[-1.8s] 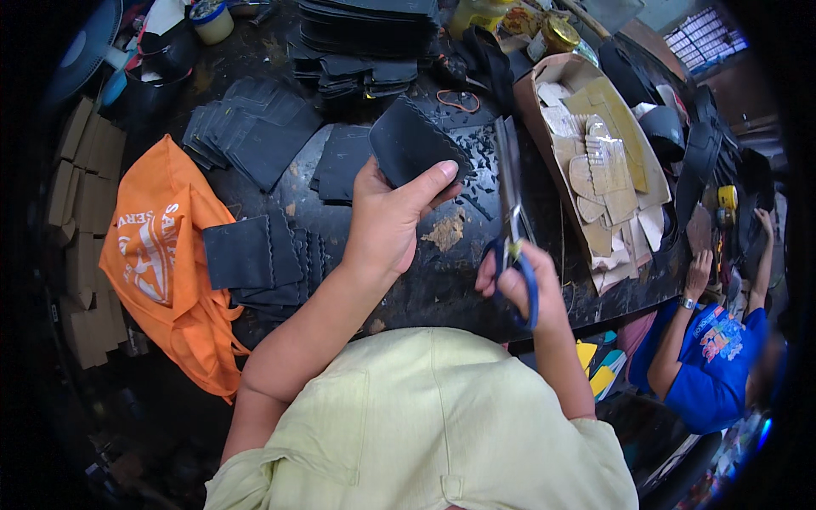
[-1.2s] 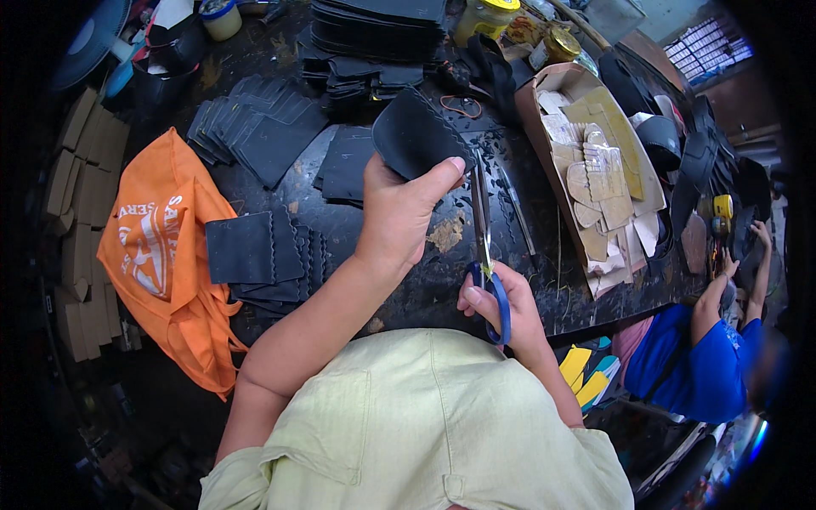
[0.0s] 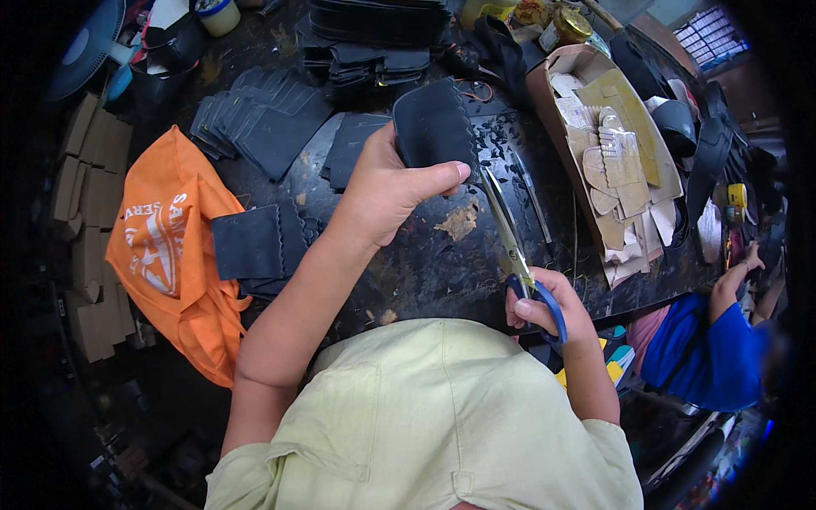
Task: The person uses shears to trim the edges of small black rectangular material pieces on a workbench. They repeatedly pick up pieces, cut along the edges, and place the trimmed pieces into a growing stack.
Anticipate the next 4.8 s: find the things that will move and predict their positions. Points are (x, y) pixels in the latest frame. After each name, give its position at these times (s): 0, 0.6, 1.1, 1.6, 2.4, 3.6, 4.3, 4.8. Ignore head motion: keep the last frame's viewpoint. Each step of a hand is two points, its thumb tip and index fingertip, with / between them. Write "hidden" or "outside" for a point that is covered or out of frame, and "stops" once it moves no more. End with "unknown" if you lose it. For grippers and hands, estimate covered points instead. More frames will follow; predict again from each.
blue-handled metal shears: (518, 259) (521, 264) (519, 265) (511, 258) (528, 272) (522, 264) (529, 275) (534, 274)
black rectangular material piece: (433, 129) (442, 131) (444, 134) (450, 144) (452, 149) (472, 161) stops
left hand: (466, 170)/(451, 140) (472, 178)/(454, 134) (472, 181)/(457, 139) (486, 172)/(480, 160) (480, 177)/(476, 167) (504, 186)/(496, 173) (494, 179)/(483, 164) (493, 189)/(486, 162)
right hand: (509, 306)/(515, 305) (512, 310)/(527, 305) (508, 308)/(526, 305) (494, 300)/(498, 299) (519, 317)/(527, 314) (506, 308)/(509, 306) (521, 319)/(527, 318) (525, 320)/(536, 318)

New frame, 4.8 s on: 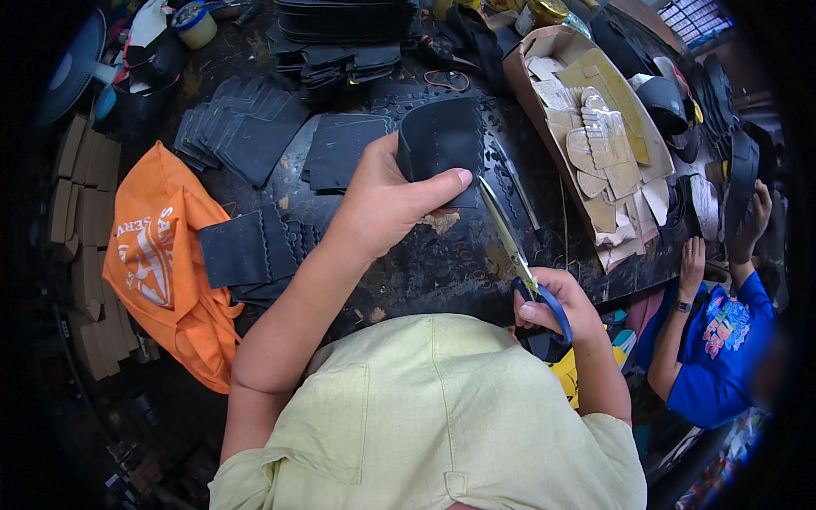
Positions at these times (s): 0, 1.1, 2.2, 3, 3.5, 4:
black rectangular material piece: (440, 149) (457, 165) (443, 154) (451, 167) (463, 173) (460, 172)
left hand: (468, 178)/(461, 152) (483, 172)/(481, 168) (471, 169)/(458, 153) (475, 190)/(475, 175) (435, 184)/(477, 164) (483, 176)/(476, 154)
right hand: (515, 311)/(527, 308) (477, 292)/(483, 292) (506, 302)/(523, 301) (520, 315)/(514, 305) (536, 314)/(524, 311) (495, 307)/(492, 303)

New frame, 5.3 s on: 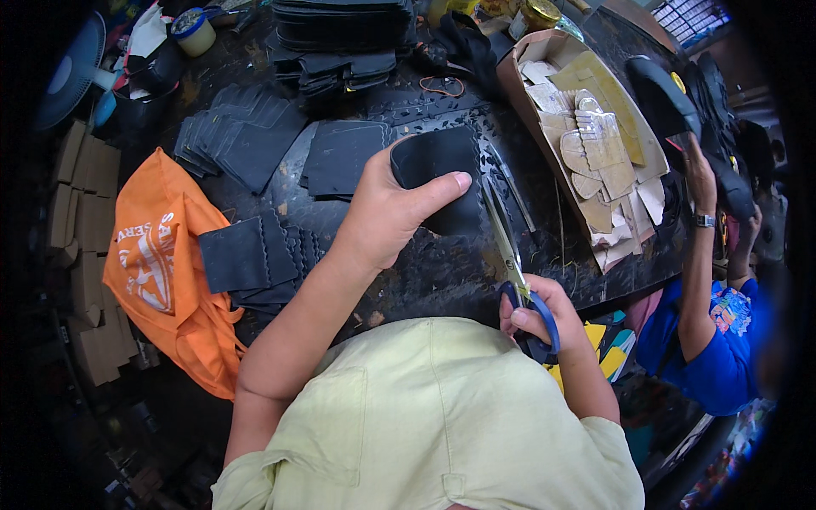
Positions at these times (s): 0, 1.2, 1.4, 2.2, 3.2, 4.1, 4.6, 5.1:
black rectangular material piece: (441, 176) (444, 179) (460, 186) (441, 184) (447, 191) (457, 207) (466, 199) (443, 195)
left hand: (468, 181)/(459, 154) (471, 183)/(464, 158) (479, 180)/(477, 163) (464, 176)/(460, 159) (472, 181)/(464, 165) (468, 189)/(465, 173) (476, 183)/(455, 167) (464, 178)/(447, 167)
right hand: (504, 316)/(511, 313) (497, 315)/(507, 311) (489, 306)/(493, 302) (502, 309)/(507, 308) (497, 313)/(508, 308) (512, 313)/(504, 310) (473, 294)/(478, 292) (498, 309)/(503, 309)

